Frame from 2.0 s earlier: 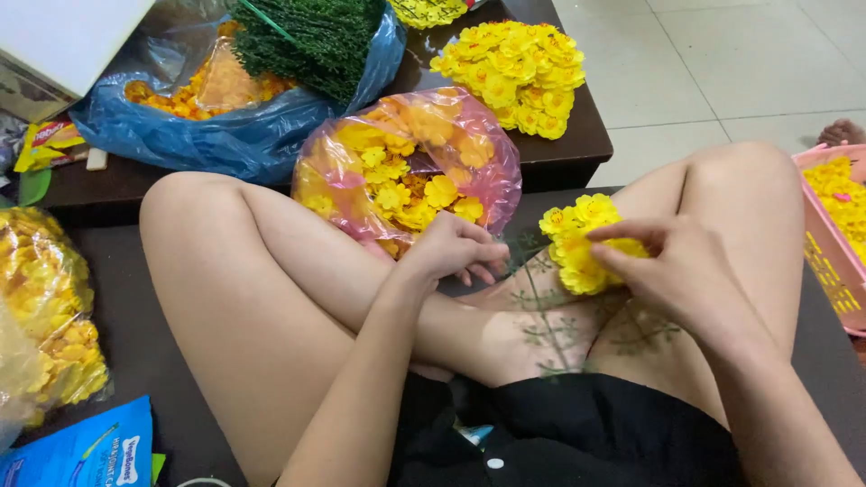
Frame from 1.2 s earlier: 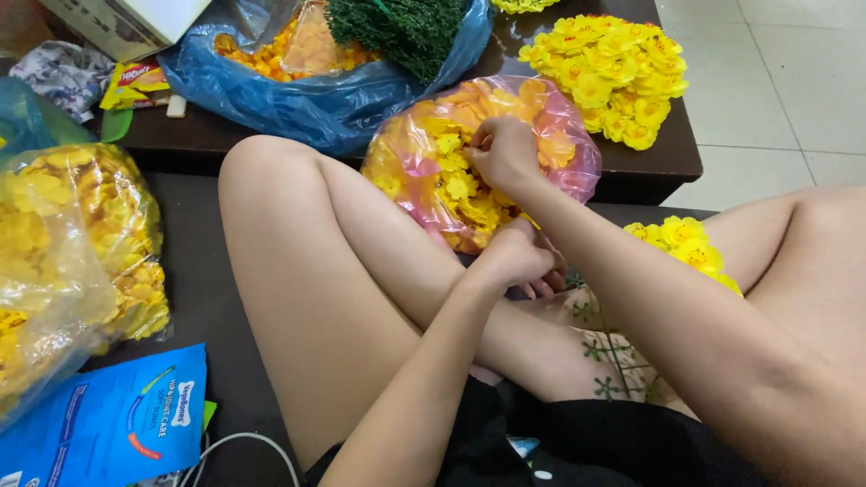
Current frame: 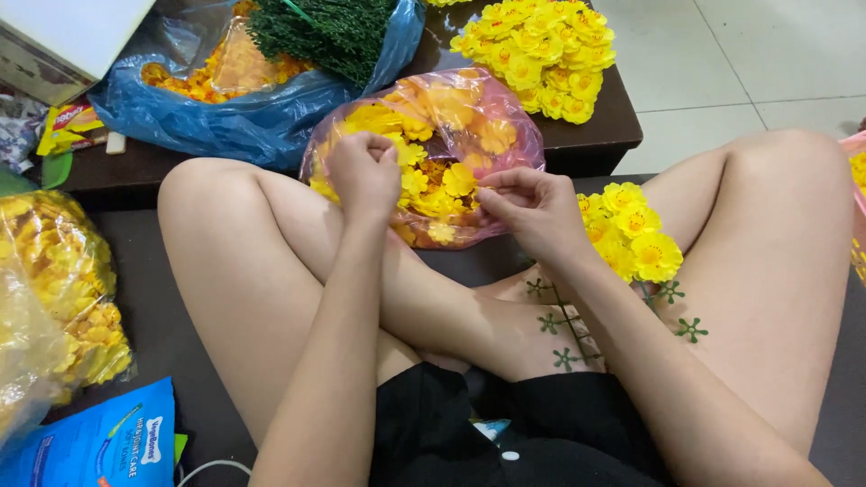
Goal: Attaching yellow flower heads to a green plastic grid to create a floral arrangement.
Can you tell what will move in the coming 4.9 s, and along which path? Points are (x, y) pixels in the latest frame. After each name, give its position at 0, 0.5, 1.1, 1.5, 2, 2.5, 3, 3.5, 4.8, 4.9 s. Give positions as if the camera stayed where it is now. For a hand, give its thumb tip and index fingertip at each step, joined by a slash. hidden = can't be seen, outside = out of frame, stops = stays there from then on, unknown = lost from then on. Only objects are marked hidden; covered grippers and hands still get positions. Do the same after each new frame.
small yellow flower head: hidden (459, 179) (477, 183) (473, 178) (470, 177) (479, 181) (483, 182) (489, 181) (480, 170) (483, 170)
left hand: (391, 159)/(389, 152) (451, 174)/(437, 155) (475, 204)/(469, 165) (456, 166)/(451, 162) (461, 167)/(457, 166) (475, 178)/(470, 175) (479, 183)/(474, 177) (485, 189)/(473, 165) (473, 177)/(469, 172) (475, 176)/(474, 172)
right hand: (480, 195)/(485, 184) (479, 193)/(483, 176) (495, 187)/(495, 176) (489, 185)/(499, 181) (485, 188)/(497, 181) (484, 190)/(493, 183) (490, 180)/(498, 175) (506, 166)/(506, 167) (486, 174)/(494, 172) (487, 176)/(494, 172)

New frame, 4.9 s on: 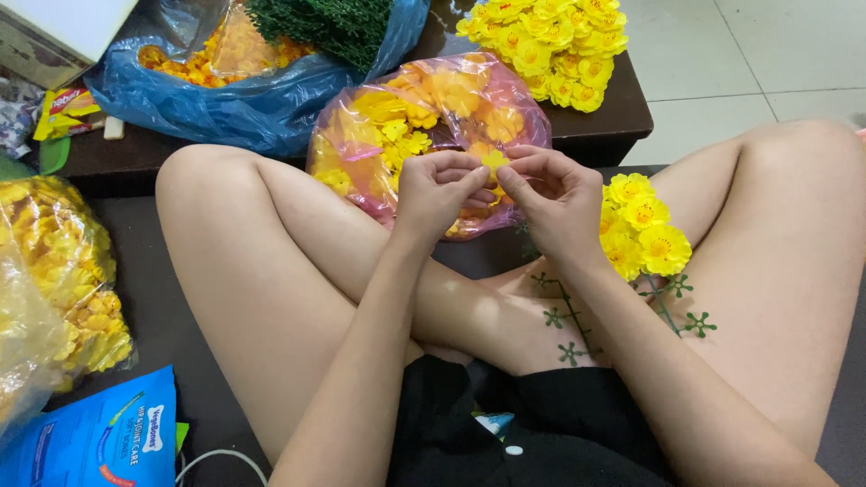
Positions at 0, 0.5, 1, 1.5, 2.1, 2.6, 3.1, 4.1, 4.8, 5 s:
small yellow flower head: (492, 162) (502, 165) (511, 170) (525, 165) (525, 160) (519, 165) (545, 158) (509, 162) (561, 144) (525, 152)
yellow fabric petal layer: hidden hidden hidden hidden (419, 150) (471, 168) (502, 172) (485, 167) (476, 182) (466, 176)
left hand: (484, 169)/(482, 165) (496, 177)/(493, 167) (491, 181)/(498, 170) (450, 164)/(450, 157) (413, 148)/(411, 146) (462, 157)/(464, 188) (497, 192)/(490, 184) (489, 170)/(482, 175) (473, 185)/(469, 190) (459, 184)/(433, 174)
right hand: (497, 168)/(504, 164) (500, 172)/(510, 170) (489, 170)/(496, 159) (517, 159)/(518, 153) (531, 155)/(523, 152) (496, 182)/(518, 151) (516, 174)/(544, 143) (481, 202)/(503, 143) (532, 154)/(556, 130) (501, 169)/(515, 140)

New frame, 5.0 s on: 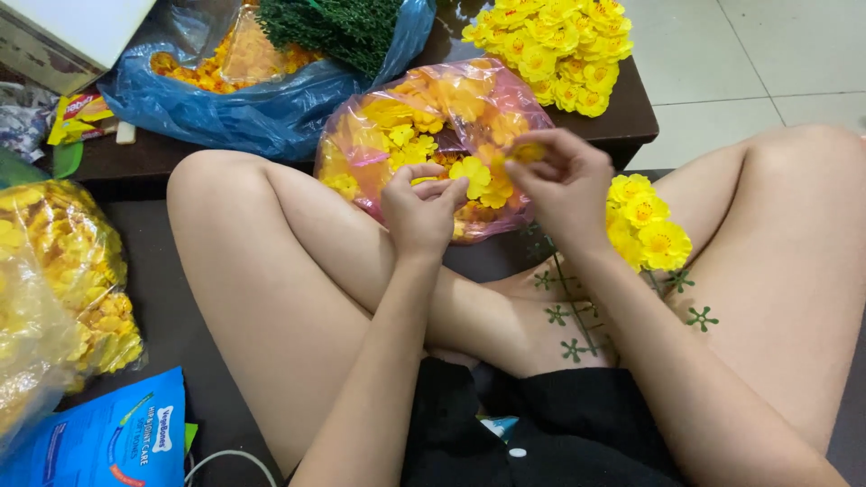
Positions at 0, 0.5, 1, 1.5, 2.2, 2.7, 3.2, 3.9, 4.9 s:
small yellow flower head: (529, 152) (527, 159) (542, 166) (534, 169) (536, 167) (543, 172) (546, 163) (543, 158) (539, 159)
yellow fabric petal layer: (470, 176) (483, 178) (492, 184) (488, 186) (491, 179) (495, 182) (498, 175) (490, 168) (484, 168)
left hand: (462, 184)/(436, 174) (483, 183)/(448, 172) (482, 184)/(479, 171) (490, 175)/(480, 171) (495, 186)/(482, 169) (502, 191)/(484, 168) (484, 189)/(507, 177) (504, 186)/(500, 172) (506, 176)/(495, 173)
right hand: (505, 168)/(519, 140) (498, 179)/(520, 145) (500, 183)/(531, 160) (501, 188)/(524, 164) (505, 187)/(529, 159) (506, 191)/(532, 166) (511, 178)/(536, 154) (506, 175)/(531, 147) (502, 190)/(523, 148)

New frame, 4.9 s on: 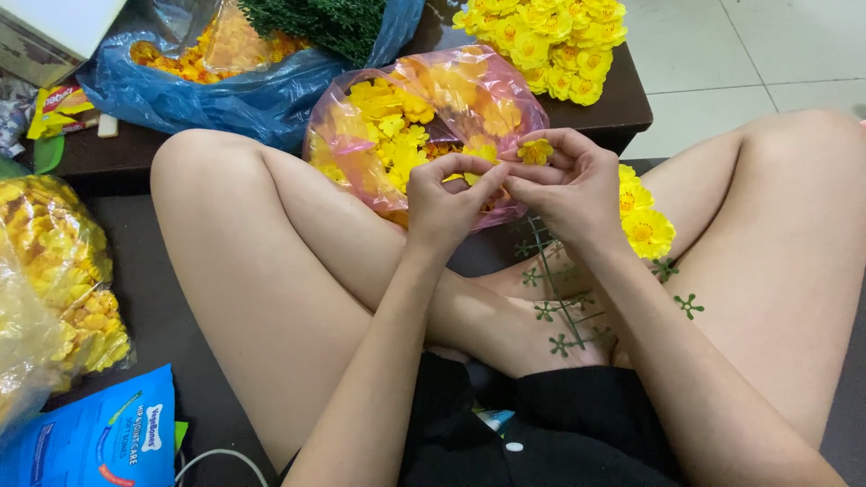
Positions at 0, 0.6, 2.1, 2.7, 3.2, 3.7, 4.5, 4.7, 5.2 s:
small yellow flower head: (536, 152) (536, 149) (508, 159) (481, 151) (488, 154) (492, 161) (512, 153) (560, 128) (523, 146)
yellow fabric petal layer: (480, 161) (483, 159) (480, 156) (479, 156) (485, 159) (490, 164) (512, 156) (560, 131) (523, 148)
left hand: (503, 169)/(491, 167) (501, 172)/(494, 164) (468, 141)/(471, 148) (481, 160)/(474, 144) (477, 160)/(473, 142) (482, 166)/(485, 147) (470, 146)/(462, 125) (471, 180)/(473, 173) (474, 156)/(472, 154)
right hand: (499, 184)/(520, 141) (506, 182)/(521, 137) (496, 171)/(499, 148) (493, 168)/(496, 134) (484, 176)/(492, 159) (485, 177)/(498, 160) (502, 156)/(510, 139) (546, 127)/(555, 107) (513, 160)/(528, 126)

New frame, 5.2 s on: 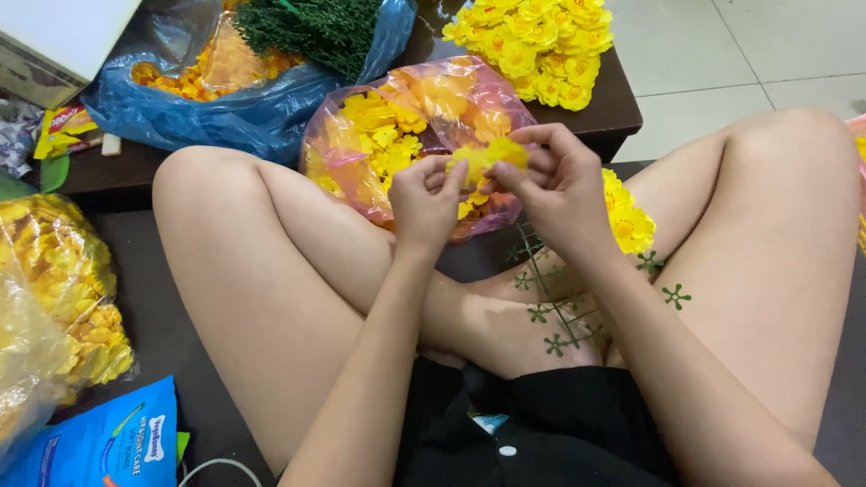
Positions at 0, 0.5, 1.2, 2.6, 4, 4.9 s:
green plastic sprig with yellow flowers: (613, 239) (613, 239) (613, 239) (575, 254) (483, 196) (441, 162)
small yellow flower head: (506, 153) (483, 172) (485, 167) (518, 164) (559, 156) (497, 206)
yellow fabric petal layer: (506, 156) (483, 174) (485, 168) (518, 164) (559, 156) (497, 206)
yellow fabric petal layer: (468, 165) (476, 160) (482, 159) (518, 164) (559, 156) (497, 206)
left hand: (461, 164)/(460, 161) (469, 155)/(472, 150) (474, 158)/(479, 151) (542, 272)/(526, 276) (500, 209)/(496, 212) (498, 193)/(487, 186)
right hand: (496, 167)/(510, 133) (480, 184)/(485, 169) (483, 175)/(490, 162) (512, 157)/(517, 151) (553, 161)/(562, 150) (491, 227)/(506, 203)

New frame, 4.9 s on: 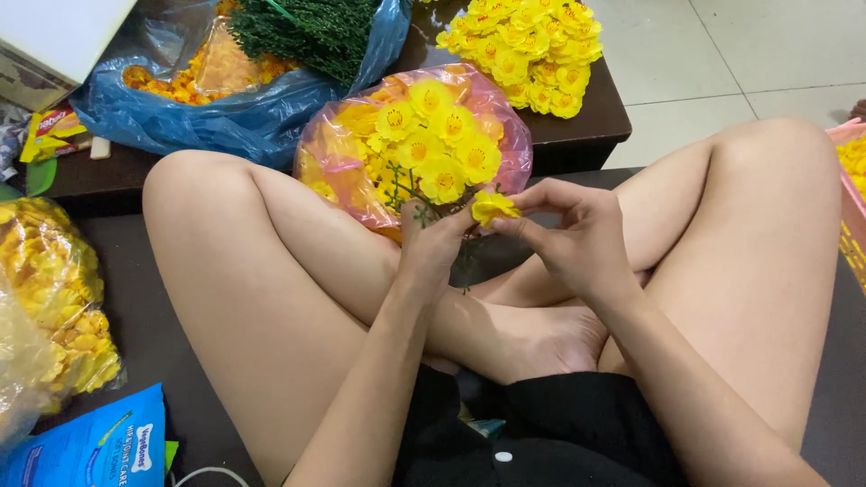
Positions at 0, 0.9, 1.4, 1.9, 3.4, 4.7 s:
green plastic sprig with yellow flowers: (437, 164) (454, 158) (533, 121) (579, 157) (563, 164) (563, 164)
small yellow flower head: (492, 207) (506, 199) (579, 158) (601, 169) (592, 177) (592, 177)
yellow fabric petal layer: (492, 207) (506, 199) (579, 158) (601, 169) (592, 177) (592, 177)
yellow fabric petal layer: (492, 207) (506, 199) (579, 158) (601, 169) (592, 177) (592, 177)
left hand: (494, 194)/(482, 188) (506, 197)/(488, 180) (538, 154)/(516, 138) (399, 170)/(398, 165) (383, 172)/(386, 152) (458, 182)/(457, 176)
right hand: (486, 228)/(502, 204) (501, 214)/(511, 195) (583, 164)/(603, 170) (595, 183)/(615, 166) (444, 186)/(435, 172) (485, 193)/(492, 182)

